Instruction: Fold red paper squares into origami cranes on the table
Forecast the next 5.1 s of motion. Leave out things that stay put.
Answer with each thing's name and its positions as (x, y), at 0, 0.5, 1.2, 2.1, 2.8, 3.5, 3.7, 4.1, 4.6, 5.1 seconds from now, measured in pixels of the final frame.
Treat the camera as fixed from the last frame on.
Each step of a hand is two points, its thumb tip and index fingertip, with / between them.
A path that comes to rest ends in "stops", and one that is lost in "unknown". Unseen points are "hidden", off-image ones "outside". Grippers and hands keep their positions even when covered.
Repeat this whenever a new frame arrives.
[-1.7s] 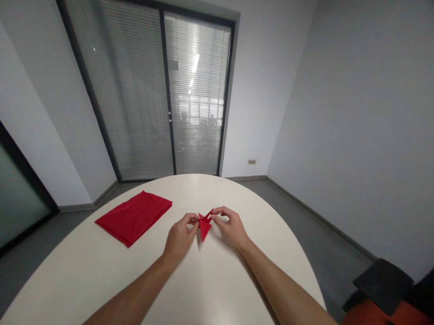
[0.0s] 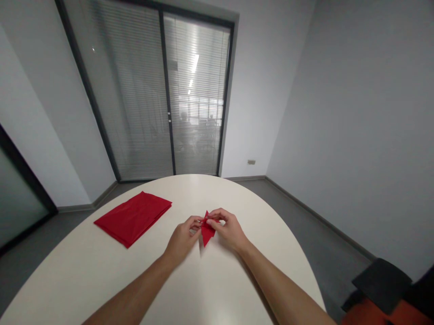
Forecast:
red origami crane: (207, 228) (202, 220) (204, 226) (207, 218) (208, 215) (214, 193) (215, 190) (213, 189) stops
left hand: (202, 229)/(204, 221) (200, 223)/(196, 215) (201, 222)/(200, 217) (199, 221)/(198, 214) (197, 222)/(196, 217) (195, 228)/(198, 219) stops
right hand: (209, 220)/(208, 217) (205, 226)/(206, 216) (206, 226)/(206, 219) (210, 218)/(211, 211) (209, 219)/(212, 211) (215, 197)/(219, 194) (215, 193)/(219, 191) (214, 193)/(218, 190) stops

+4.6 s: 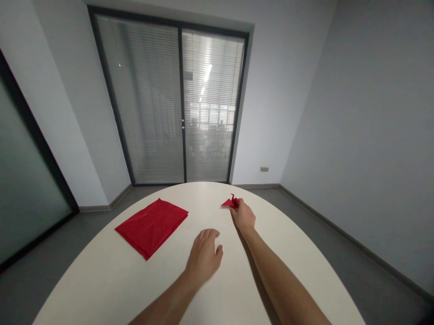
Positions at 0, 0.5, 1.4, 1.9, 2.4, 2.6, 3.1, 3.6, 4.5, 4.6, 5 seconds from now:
red paper square: (153, 227) (153, 227) (153, 227) (153, 227) (153, 227) (153, 227) (152, 226) (152, 224) (221, 255) (220, 258) (220, 259)
left hand: (218, 246)/(221, 237) (217, 246)/(221, 237) (217, 246)/(220, 237) (217, 246)/(220, 237) (213, 243)/(216, 233) (196, 232)/(195, 223) (184, 232)/(182, 222) (181, 224)/(178, 207) (224, 261)/(218, 236) (227, 265)/(223, 241) (208, 245)/(203, 230)
right hand: (233, 208)/(237, 203) (233, 210)/(236, 201) (226, 215)/(227, 214) (226, 209)/(232, 205) (233, 218)/(236, 216) (238, 227)/(239, 222) (243, 232)/(242, 224) (243, 232)/(243, 224) (240, 229)/(234, 223) (228, 239)/(222, 230) (228, 244)/(230, 228)

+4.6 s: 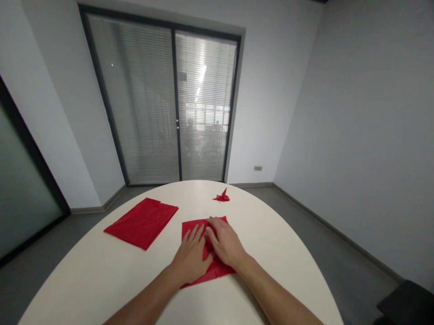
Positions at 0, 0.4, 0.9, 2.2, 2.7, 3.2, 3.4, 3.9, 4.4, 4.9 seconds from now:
red paper square: (207, 248) (208, 251) (208, 246) (207, 236) (208, 235) (208, 238) (208, 237) (211, 239) (211, 235) (210, 232)
left hand: (211, 251)/(209, 230) (194, 235)/(191, 222) (203, 238)/(205, 226) (200, 236)/(201, 221) (200, 238)/(196, 223) (189, 228)/(189, 217) (190, 228)/(191, 219) (188, 225)/(188, 216) (188, 219)/(185, 213) (191, 218)/(187, 218)
right hand: (211, 227)/(207, 220) (213, 233)/(216, 219) (213, 230)/(214, 218) (208, 243)/(210, 224) (219, 236)/(222, 220) (221, 238)/(223, 220) (224, 231)/(227, 213) (228, 220)/(228, 210) (230, 218)/(229, 215) (231, 217)/(233, 218)

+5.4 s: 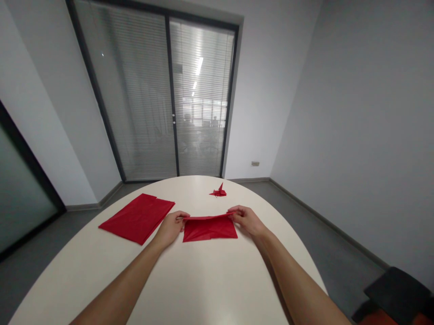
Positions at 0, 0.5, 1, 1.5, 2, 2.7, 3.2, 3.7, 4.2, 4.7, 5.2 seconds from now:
red paper square: (210, 227) (210, 226) (210, 226) (211, 228) (213, 228) (207, 227) (203, 218) (209, 216) (210, 216) (208, 207) (207, 224)
left hand: (189, 219)/(191, 218) (187, 216)/(191, 213) (200, 235)/(205, 220) (203, 231)/(205, 224) (205, 237)/(205, 222) (201, 221)/(201, 207) (198, 209)/(195, 210) (200, 213)/(195, 203) (199, 216)/(200, 206) (197, 215)/(202, 214) (203, 234)/(208, 223)
right hand: (230, 216)/(228, 213) (232, 220)/(226, 220) (203, 231)/(202, 216) (217, 227)/(220, 213) (224, 218)/(225, 212) (221, 209)/(221, 205) (213, 218)/(213, 209) (219, 210)/(224, 205) (218, 212)/(219, 206) (219, 213)/(217, 208) (224, 227)/(212, 225)

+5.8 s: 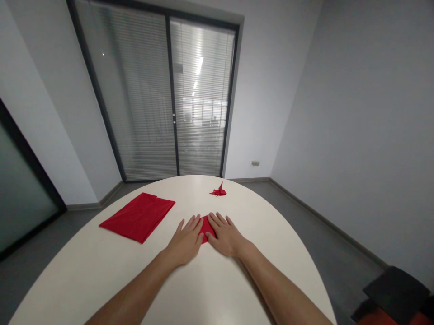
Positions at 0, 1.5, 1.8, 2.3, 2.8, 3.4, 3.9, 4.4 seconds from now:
red paper square: (205, 227) (204, 224) (204, 223) (204, 223) (213, 215) (211, 219) (208, 216) (208, 220)
left hand: (201, 234)/(205, 220) (202, 235)/(204, 227) (203, 232)/(204, 227) (198, 225)/(196, 206) (201, 232)/(206, 220) (207, 236)/(208, 218) (195, 222)/(200, 217) (200, 213)/(199, 211)
right hand: (206, 233)/(207, 216) (210, 230)/(205, 223) (207, 234)/(204, 233) (215, 220)/(211, 221) (225, 211)/(228, 199) (219, 212)/(220, 201) (220, 209)/(217, 203) (217, 211)/(215, 211)

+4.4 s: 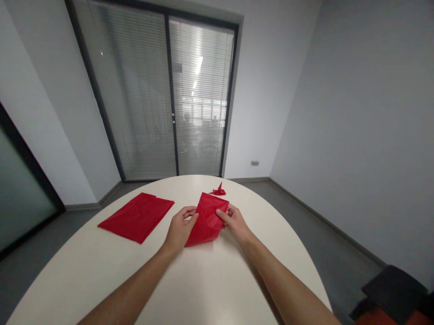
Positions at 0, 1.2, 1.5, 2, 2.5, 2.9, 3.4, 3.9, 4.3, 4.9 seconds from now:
red paper square: (207, 219) (203, 245) (203, 247) (208, 253) (206, 256) (208, 249) (215, 237) (214, 232) (215, 231) (210, 225)
left hand: (199, 212)/(198, 210) (203, 223)/(203, 222) (204, 224)/(204, 225) (208, 228)/(208, 233) (208, 228)/(209, 230) (206, 223)/(205, 227) (203, 219)/(197, 219) (195, 222)/(204, 214) (197, 227)/(208, 223) (203, 224)/(206, 226)
right hand: (216, 210)/(214, 210) (220, 216)/(214, 216) (216, 216)/(213, 210) (212, 220)/(214, 206) (214, 217)/(213, 211) (215, 214)/(214, 208) (213, 218)/(212, 213) (215, 216)/(214, 212) (215, 213)/(213, 213) (212, 222)/(206, 222)

